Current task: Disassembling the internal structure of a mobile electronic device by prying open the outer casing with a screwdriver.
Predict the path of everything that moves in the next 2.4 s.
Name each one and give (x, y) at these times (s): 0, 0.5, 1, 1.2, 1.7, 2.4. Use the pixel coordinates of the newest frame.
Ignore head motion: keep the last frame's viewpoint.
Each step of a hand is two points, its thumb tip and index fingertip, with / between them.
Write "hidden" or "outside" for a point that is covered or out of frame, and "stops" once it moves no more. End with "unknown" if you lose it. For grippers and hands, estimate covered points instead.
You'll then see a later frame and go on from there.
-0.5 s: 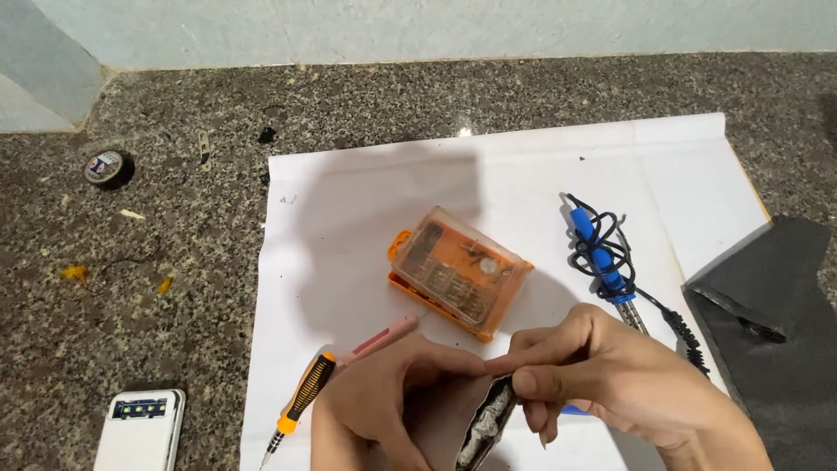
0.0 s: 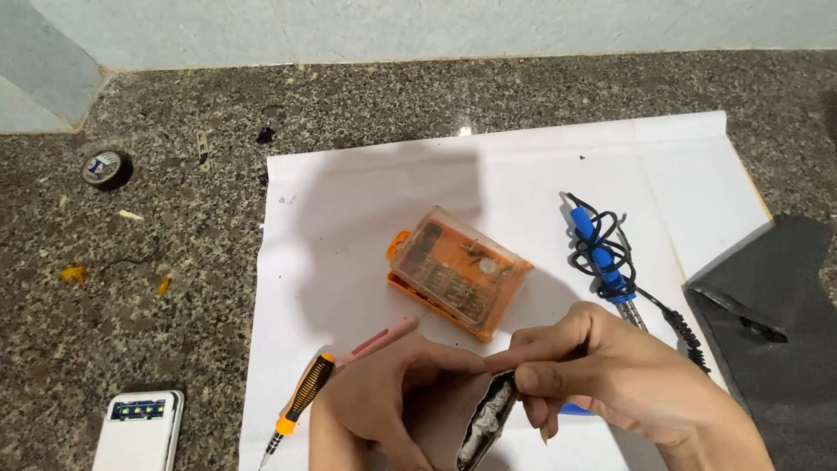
left hand: outside/(495, 367) outside/(478, 366) outside/(482, 367) outside/(474, 367) outside/(484, 373) outside/(489, 369)

